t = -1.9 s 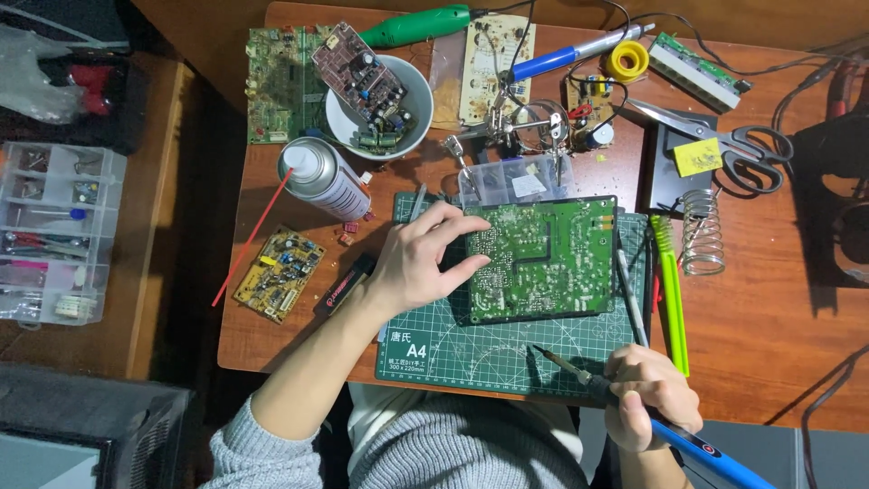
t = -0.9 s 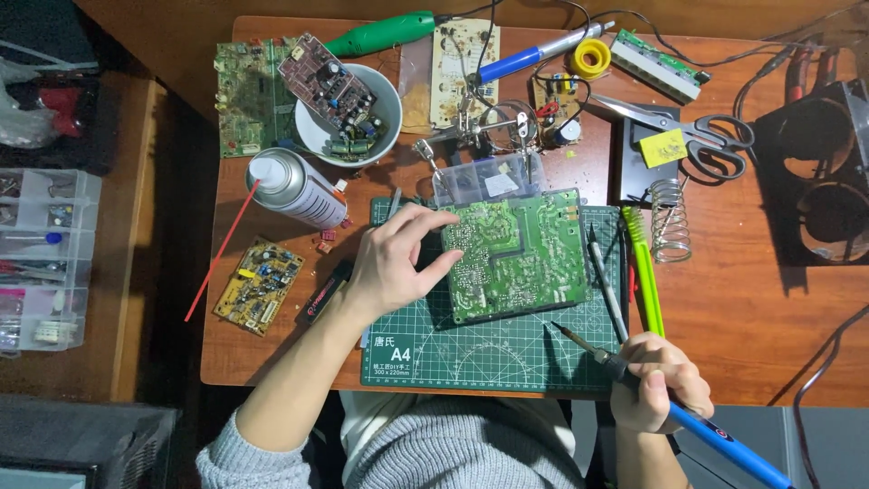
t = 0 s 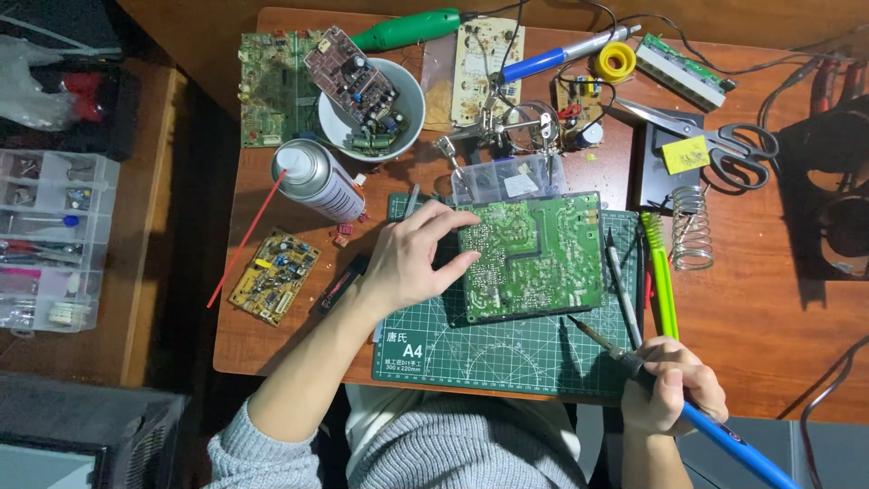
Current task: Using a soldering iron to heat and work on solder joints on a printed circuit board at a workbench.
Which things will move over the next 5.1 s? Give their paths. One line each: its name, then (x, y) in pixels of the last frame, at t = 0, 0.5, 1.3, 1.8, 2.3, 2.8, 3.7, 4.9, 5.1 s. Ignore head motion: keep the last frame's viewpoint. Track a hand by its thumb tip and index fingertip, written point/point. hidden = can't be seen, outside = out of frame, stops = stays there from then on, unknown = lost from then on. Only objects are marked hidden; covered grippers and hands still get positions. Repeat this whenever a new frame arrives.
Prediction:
blue-handled soldering iron: (686, 409) (679, 414) (636, 417) (616, 373) (598, 362) (596, 363) (598, 373) (590, 384) (585, 385)
left hand: (478, 255)/(473, 222) (477, 256)/(474, 225) (478, 257)/(475, 230) (476, 259)/(476, 229) (477, 258)/(479, 231) (479, 259)/(479, 233) (482, 263)/(483, 240) stops
right hand: (671, 370)/(656, 381) (658, 375)/(648, 387) (607, 379)/(601, 389) (584, 335)/(579, 340) (567, 330)/(564, 333) (564, 331)/(561, 334) (570, 339)/(563, 337) (561, 358)/(553, 349) (556, 357)/(551, 349)

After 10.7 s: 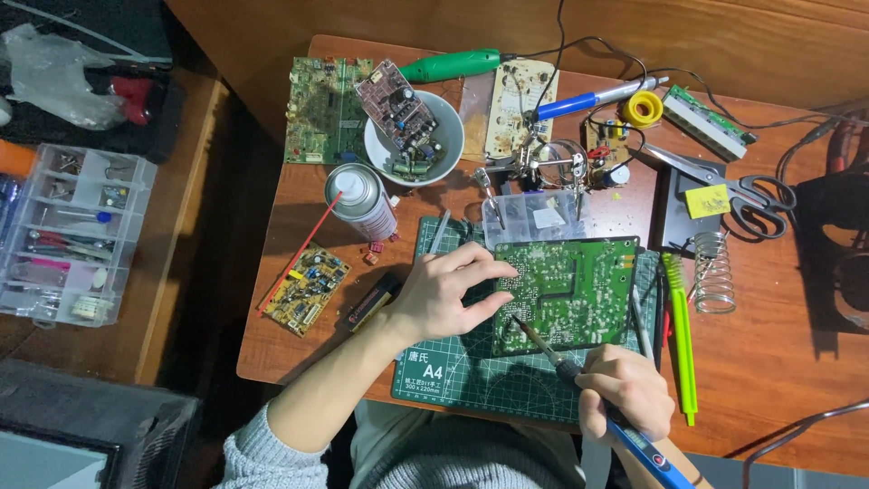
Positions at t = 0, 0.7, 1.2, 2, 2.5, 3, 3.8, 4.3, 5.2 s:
blue-handled soldering iron: (611, 422) (609, 422) (610, 421) (621, 418) (638, 406) (637, 403) (635, 412) stops
right hand: (585, 386)/(577, 383) (585, 386)/(577, 383) (586, 391)/(578, 386) (598, 390)/(585, 381) (611, 372)/(600, 372) (610, 369)/(598, 364) (609, 383)/(596, 373) stops

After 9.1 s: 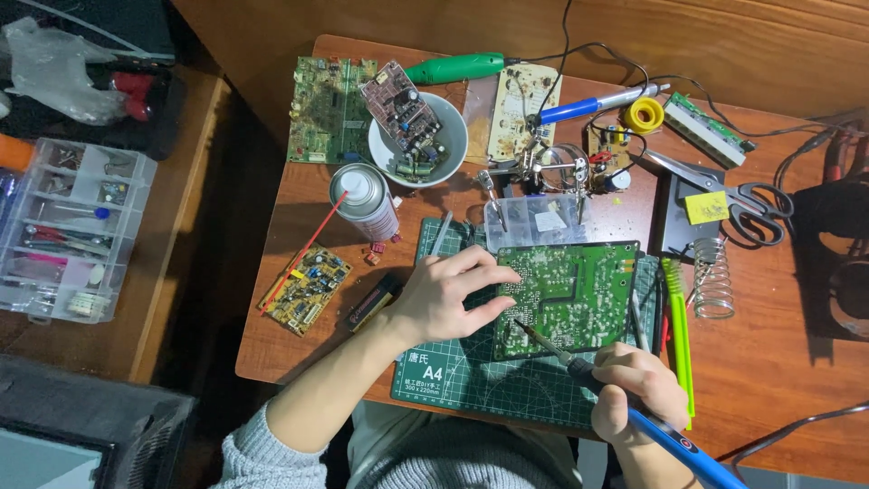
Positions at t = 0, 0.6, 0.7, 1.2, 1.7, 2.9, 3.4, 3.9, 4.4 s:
blue-handled soldering iron: (635, 417) (632, 414) (634, 415) (633, 414) (634, 416) (632, 420) (629, 418) (629, 418) (651, 403)
right hand: (612, 388)/(597, 375) (609, 383)/(596, 376) (610, 385)/(597, 377) (607, 383)/(597, 378) (610, 386)/(599, 378) (609, 388)/(597, 378) (603, 386)/(592, 376) (603, 390)/(591, 377) (623, 403)/(614, 366)

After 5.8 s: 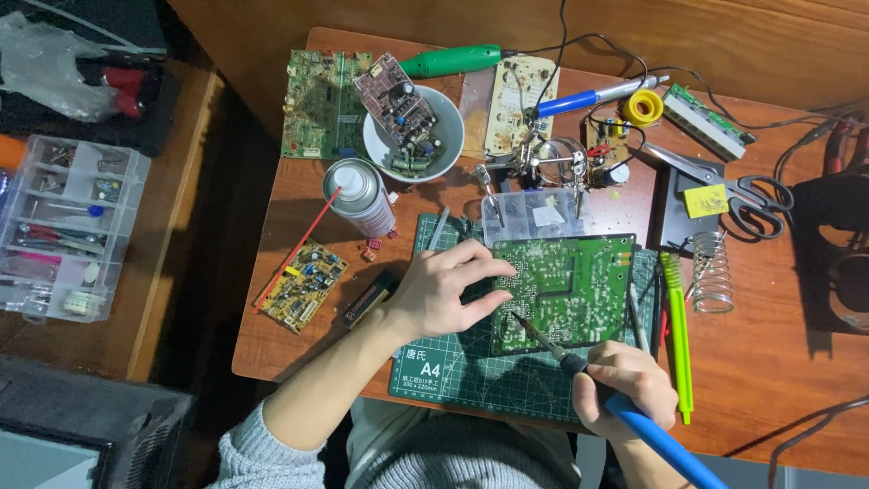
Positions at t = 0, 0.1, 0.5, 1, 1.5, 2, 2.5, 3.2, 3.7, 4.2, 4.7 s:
right hand: (582, 372)/(591, 377) (580, 372)/(590, 378) (576, 369)/(585, 376) (578, 369)/(587, 377) (574, 367)/(584, 375) (578, 367)/(588, 375) (578, 366)/(589, 376) (580, 368)/(590, 373) (581, 367)/(592, 373) (584, 370)/(593, 371) (600, 374)/(609, 369)

